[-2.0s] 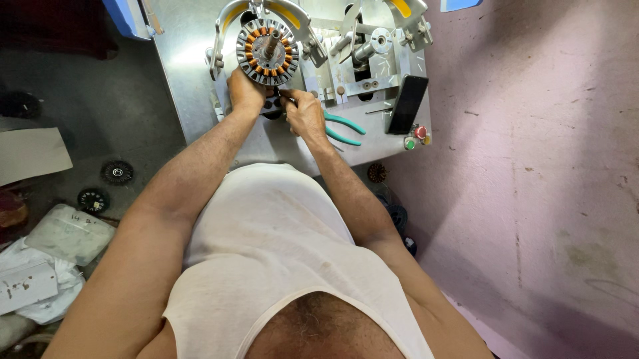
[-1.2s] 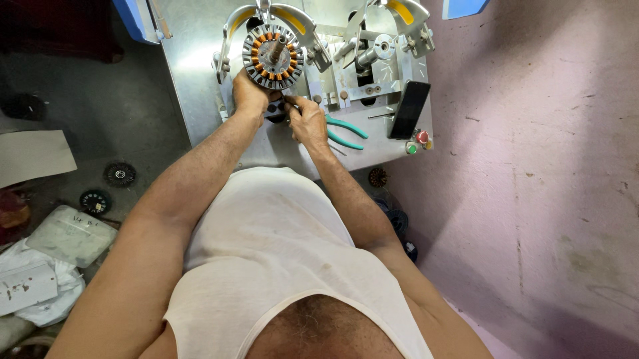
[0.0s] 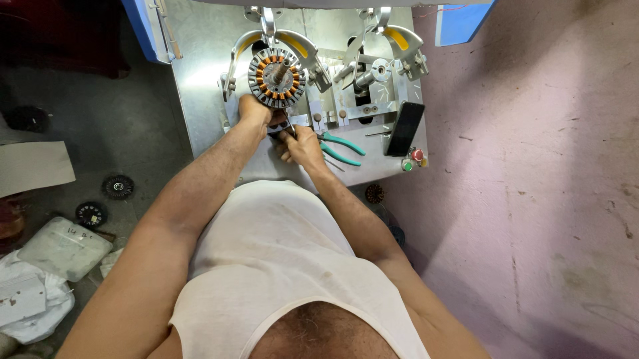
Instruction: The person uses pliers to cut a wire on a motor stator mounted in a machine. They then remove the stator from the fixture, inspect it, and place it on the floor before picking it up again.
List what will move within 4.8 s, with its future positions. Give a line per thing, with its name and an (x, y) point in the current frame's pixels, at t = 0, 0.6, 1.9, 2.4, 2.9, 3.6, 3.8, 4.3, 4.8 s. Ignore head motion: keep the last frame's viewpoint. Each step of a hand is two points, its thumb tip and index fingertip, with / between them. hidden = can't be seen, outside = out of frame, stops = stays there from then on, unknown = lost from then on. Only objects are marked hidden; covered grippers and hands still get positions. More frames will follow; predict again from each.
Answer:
copper-wound motor stator: (277, 78) (277, 78) (277, 73) (275, 67) (274, 72) (281, 86) (282, 85) (283, 89) (299, 77)
L-shaped hex key: (291, 127) (293, 138) (284, 150) stops
left hand: (264, 95)/(274, 97) (274, 100)/(277, 98) (265, 103)/(269, 81) (267, 103)/(269, 78) (265, 107)/(268, 81) (281, 86)/(284, 78) (270, 78)/(283, 73) (289, 86)/(295, 79) (308, 86)/(304, 79)
right hand: (283, 133)/(284, 138) (294, 150)/(303, 148) (274, 62)/(280, 60) (274, 59)/(278, 52) (271, 77)/(282, 46) (267, 112)/(273, 46) (267, 112)/(274, 47) (267, 115)/(269, 57) (284, 123)/(289, 47)

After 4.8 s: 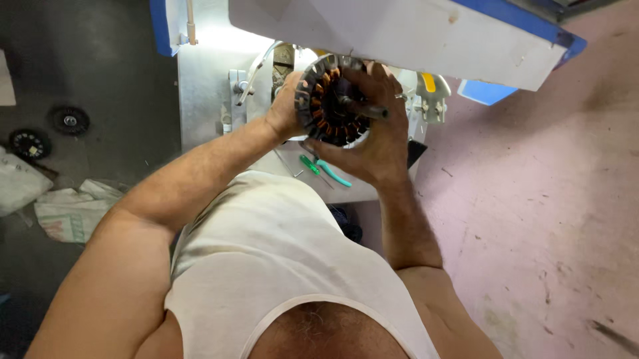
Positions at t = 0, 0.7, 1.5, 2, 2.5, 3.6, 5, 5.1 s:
copper-wound motor stator: (335, 100) (330, 208) (321, 215) (316, 216) (312, 242) (310, 239) (311, 233) (316, 226)
flanged metal holder sleeve: hidden (306, 205) (294, 216) (290, 217) (286, 238) (284, 239) (292, 230) (296, 228)
left hand: (338, 107)/(335, 99) (286, 216)/(284, 199) (279, 235)/(269, 223) (262, 226)/(254, 219) (261, 245)/(253, 233) (254, 257)/(245, 247) (268, 240)/(261, 221) (271, 230)/(262, 217)
right hand: (312, 146)/(346, 78) (317, 252)/(345, 172) (319, 270)/(344, 184) (328, 297)/(363, 169) (297, 286)/(297, 205) (294, 284)/(298, 218) (295, 290)/(305, 184) (304, 294)/(317, 170)

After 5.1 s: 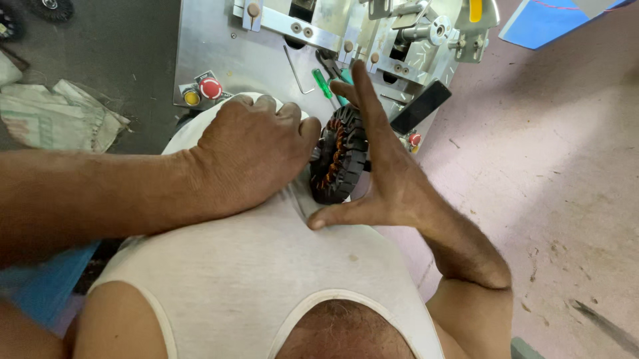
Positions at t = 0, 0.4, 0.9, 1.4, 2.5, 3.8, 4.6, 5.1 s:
copper-wound motor stator: (338, 156) (337, 167) (335, 173) (330, 170) (335, 165) (370, 133) (382, 109) (385, 103)
flanged metal holder sleeve: (315, 154) (310, 164) (300, 168) (291, 164) (291, 161) (323, 90) (321, 79) (326, 70)
left hand: (283, 151)/(276, 133) (281, 159)/(269, 151) (274, 180)/(267, 165) (275, 186)/(262, 169) (270, 177)/(266, 160) (346, 126)/(331, 108) (352, 114)/(342, 98) (365, 97)/(358, 86)
right hand: (315, 227)/(366, 74) (323, 218)/(331, 121) (320, 221)/(328, 129) (313, 214)/(321, 129) (315, 213)/(327, 129) (333, 174)/(406, 86) (326, 133)/(440, 97) (329, 102)/(434, 101)

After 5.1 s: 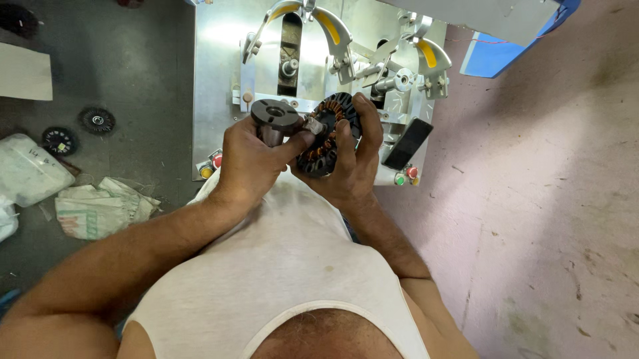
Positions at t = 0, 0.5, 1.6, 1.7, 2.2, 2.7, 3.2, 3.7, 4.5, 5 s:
copper-wound motor stator: (326, 135) (330, 128) (323, 125) (319, 126) (319, 123) (319, 132) (320, 149) (317, 158) (236, 136) (234, 150)
flanged metal holder sleeve: (274, 121) (269, 114) (270, 102) (264, 103) (260, 106) (262, 107) (266, 114) (271, 117) (178, 128) (178, 153)
left hand: (310, 134)/(304, 127) (309, 128)/(300, 120) (306, 121)/(293, 115) (304, 121)/(288, 117) (305, 124)/(293, 118) (303, 131)/(289, 114) (310, 149)/(296, 122) (302, 158)/(295, 130) (221, 130)/(201, 125) (221, 144)/(202, 145)
right hand: (288, 145)/(343, 122) (282, 153)/(355, 113) (287, 142)/(345, 107) (285, 144)/(343, 107) (283, 141)/(343, 102) (280, 155)/(352, 101) (307, 185)/(353, 79) (327, 184)/(329, 88) (273, 166)/(279, 146) (280, 143)/(286, 158)

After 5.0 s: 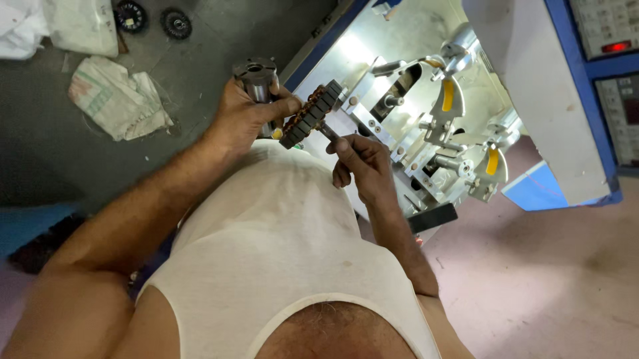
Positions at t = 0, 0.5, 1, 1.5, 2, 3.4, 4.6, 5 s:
copper-wound motor stator: (310, 115) (318, 145) (254, 92) (185, 75) (144, 40) (236, 61) stops
unwound black and white stator: (176, 23) hidden hidden hidden hidden (211, 67) (457, 169) (459, 158)
flanged metal holder sleeve: (258, 84) (246, 168) (238, 186) (218, 164) (205, 165) (213, 175) (349, 108) (360, 106)
left hand: (294, 104)/(279, 92) (286, 171)/(278, 176) (250, 188)/(231, 183) (216, 165)/(210, 150) (214, 159)/(203, 142) (213, 174)/(206, 159) (370, 128)/(378, 109) (366, 109)/(387, 100)
right hand: (340, 139)/(331, 154) (351, 151)/(343, 172) (265, 98)/(267, 116) (189, 72)/(191, 85) (146, 41)/(152, 53) (224, 76)/(227, 89) (408, 171)/(407, 170) (411, 168)/(409, 167)

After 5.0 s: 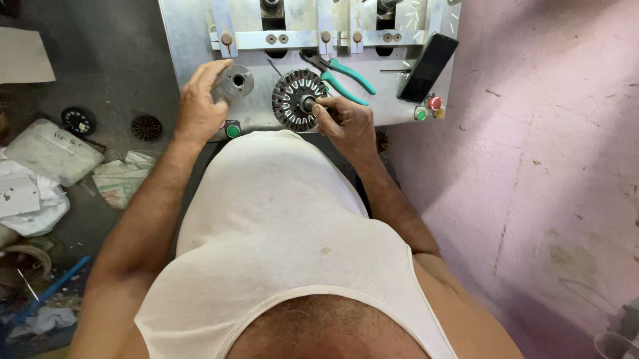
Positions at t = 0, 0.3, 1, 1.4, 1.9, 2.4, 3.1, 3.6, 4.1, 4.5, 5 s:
unwound black and white stator: (301, 101) (293, 105) (304, 149) (303, 122) (293, 93) (294, 86) (296, 84) (292, 70) (279, 66) (274, 64) (249, 61)
flanged metal holder sleeve: (236, 82) (223, 74) stops
left hand: (224, 97)/(229, 67) (245, 105)/(250, 93) (287, 133)/(300, 119) (297, 124)/(294, 108) (289, 95)/(283, 85) (288, 89)/(283, 75) (288, 90)/(284, 77) (287, 78)/(281, 60) (273, 80)/(264, 62) (254, 69)/(253, 66) (227, 67)/(225, 61)
right hand: (317, 109)/(318, 106) (338, 115)/(333, 111) (342, 113)/(331, 118) (336, 86)/(323, 84) (303, 106)/(304, 96) (297, 98)/(300, 89) (299, 97)/(304, 93) (296, 86)/(302, 80) (286, 84)/(294, 69) (271, 84)/(278, 76) (249, 88)/(259, 72)

